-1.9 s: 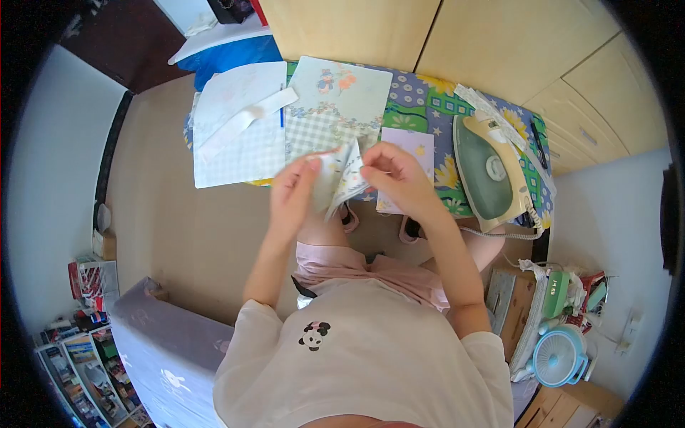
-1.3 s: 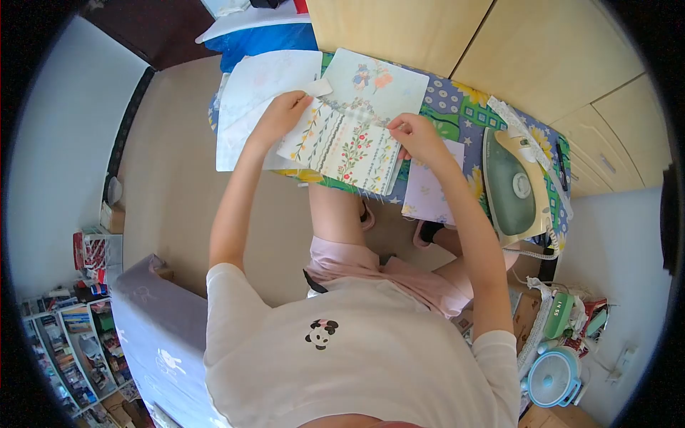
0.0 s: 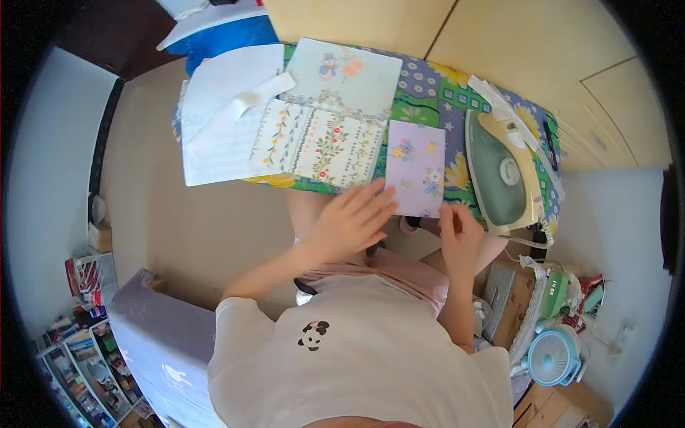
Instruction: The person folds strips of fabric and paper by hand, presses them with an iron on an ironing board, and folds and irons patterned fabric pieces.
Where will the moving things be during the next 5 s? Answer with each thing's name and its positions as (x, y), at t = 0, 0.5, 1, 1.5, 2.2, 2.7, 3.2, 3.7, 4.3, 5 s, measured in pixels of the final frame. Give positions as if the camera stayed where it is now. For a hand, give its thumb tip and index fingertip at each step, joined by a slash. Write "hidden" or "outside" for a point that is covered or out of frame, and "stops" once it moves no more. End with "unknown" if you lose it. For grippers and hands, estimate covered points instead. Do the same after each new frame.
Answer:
lilac floral fabric piece: (415, 169) (426, 175) (421, 215) (433, 234) (447, 251) (437, 248) (430, 243) (427, 177) (423, 165) (426, 162)
left hand: (377, 223)/(387, 202) (384, 222)/(394, 211) (381, 248)/(383, 225) (396, 224)/(403, 206) (406, 244)/(411, 237) (403, 251)/(408, 236) (396, 233)/(399, 226) (420, 122)/(415, 122) (408, 117)/(400, 112) (406, 116)/(401, 110)
right hand: (442, 207)/(443, 212) (443, 215)/(439, 209) (424, 229)/(427, 217) (436, 247)/(439, 238) (433, 243)/(438, 235) (425, 252)/(429, 241) (437, 230)/(435, 223) (433, 163)/(452, 138) (426, 154)/(431, 137) (410, 202)/(410, 187)

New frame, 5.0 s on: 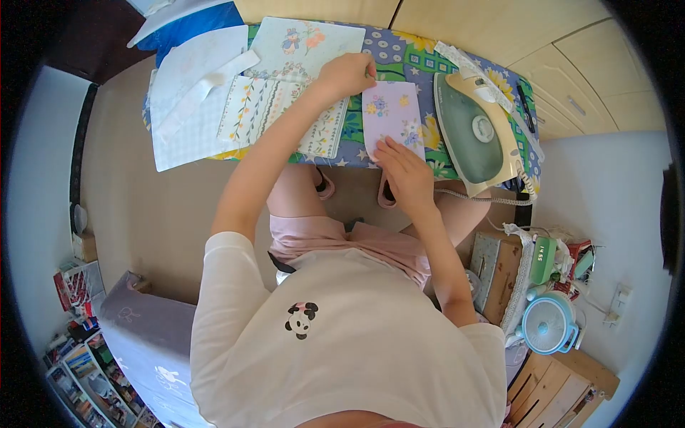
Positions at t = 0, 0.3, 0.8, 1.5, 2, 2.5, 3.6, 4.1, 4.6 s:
lilac floral fabric piece: (392, 120) (410, 133) (392, 133) (408, 115) (413, 115) (412, 119) (409, 118) stops
cream and green iron: (478, 133) (478, 133) (478, 133) (478, 133) (478, 133) (478, 133) (460, 131) (453, 132) (455, 131)
left hand: (372, 82)/(366, 77) (370, 86)/(375, 86) (373, 86)/(373, 85) (366, 81)/(373, 80) (383, 94)/(396, 84) (407, 128)/(408, 87) (401, 147)/(403, 68) (400, 148)/(402, 71) (396, 147)/(399, 77)
right hand: (380, 165)/(379, 149) (438, 148)/(435, 139) (416, 161)/(427, 142) (396, 161)/(396, 145) (388, 160)/(395, 142) (443, 153)/(449, 141) (455, 101)/(470, 77) (445, 97)/(465, 94) (449, 97)/(468, 96)

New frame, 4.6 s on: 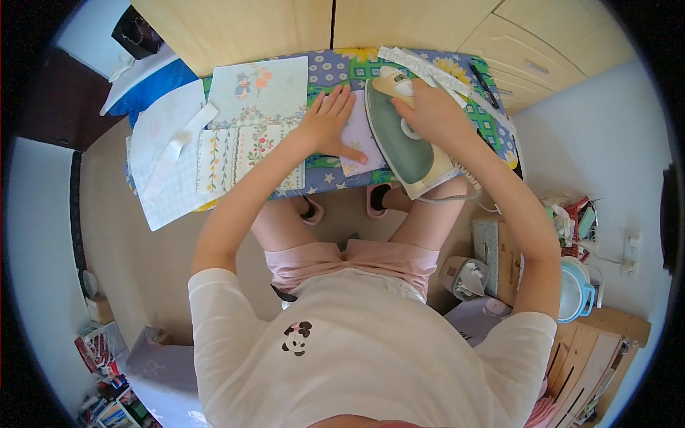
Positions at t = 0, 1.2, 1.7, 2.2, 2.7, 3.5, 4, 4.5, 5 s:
cream and green iron: (410, 133) (408, 134) (407, 133) (406, 135) (406, 133) (408, 133) (395, 124) (402, 128) (399, 121)
left hand: (361, 162)/(348, 94) (364, 146)/(352, 107) (352, 135)/(347, 109) (441, 249)/(453, 220) (412, 266)/(416, 251) (353, 166)/(336, 94) unknown
right hand: (395, 102)/(416, 94) (396, 103)/(414, 96) (394, 104)/(414, 89) (396, 104)/(416, 98) (397, 104)/(415, 96) (397, 104)/(416, 95) (381, 94)/(400, 86) (388, 98)/(409, 92) (385, 86)/(405, 82)

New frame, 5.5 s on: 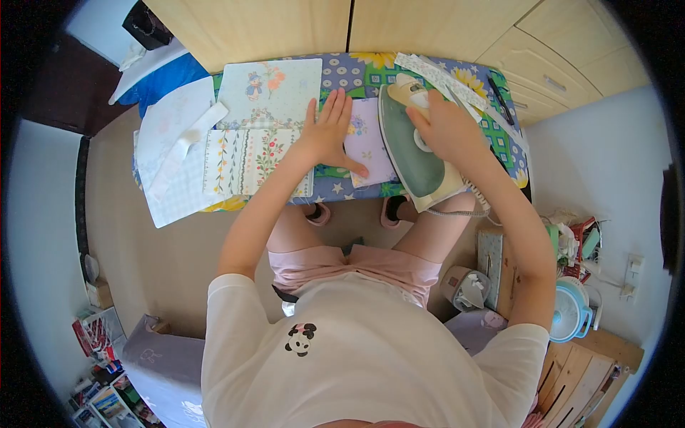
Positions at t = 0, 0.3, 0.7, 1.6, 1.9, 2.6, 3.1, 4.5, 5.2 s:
cream and green iron: (420, 144) (419, 134) (419, 131) (419, 133) (424, 129) (455, 160) (414, 146) (407, 143) (408, 143)
right hand: (411, 112)/(432, 108) (405, 97)/(427, 95) (403, 93)/(426, 90) (405, 98)/(428, 94) (409, 92)/(431, 89) (450, 131)/(465, 115) (402, 115)/(419, 101) (391, 113)/(409, 95) (393, 112)/(413, 100)

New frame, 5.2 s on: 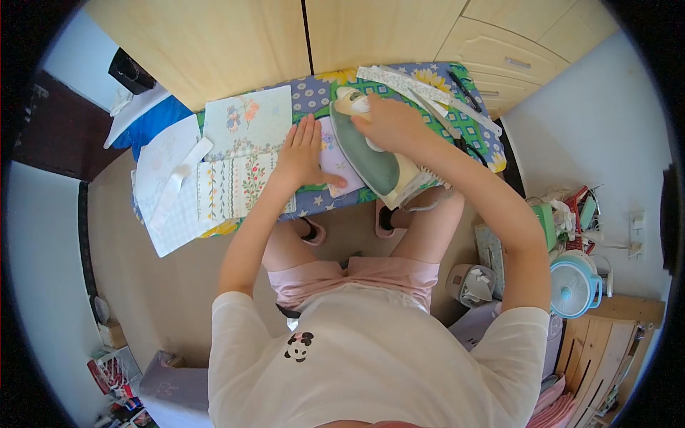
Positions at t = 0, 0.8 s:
cream and green iron: (375, 148) (391, 151)
right hand: (355, 121)/(374, 107) (373, 122)/(394, 113)

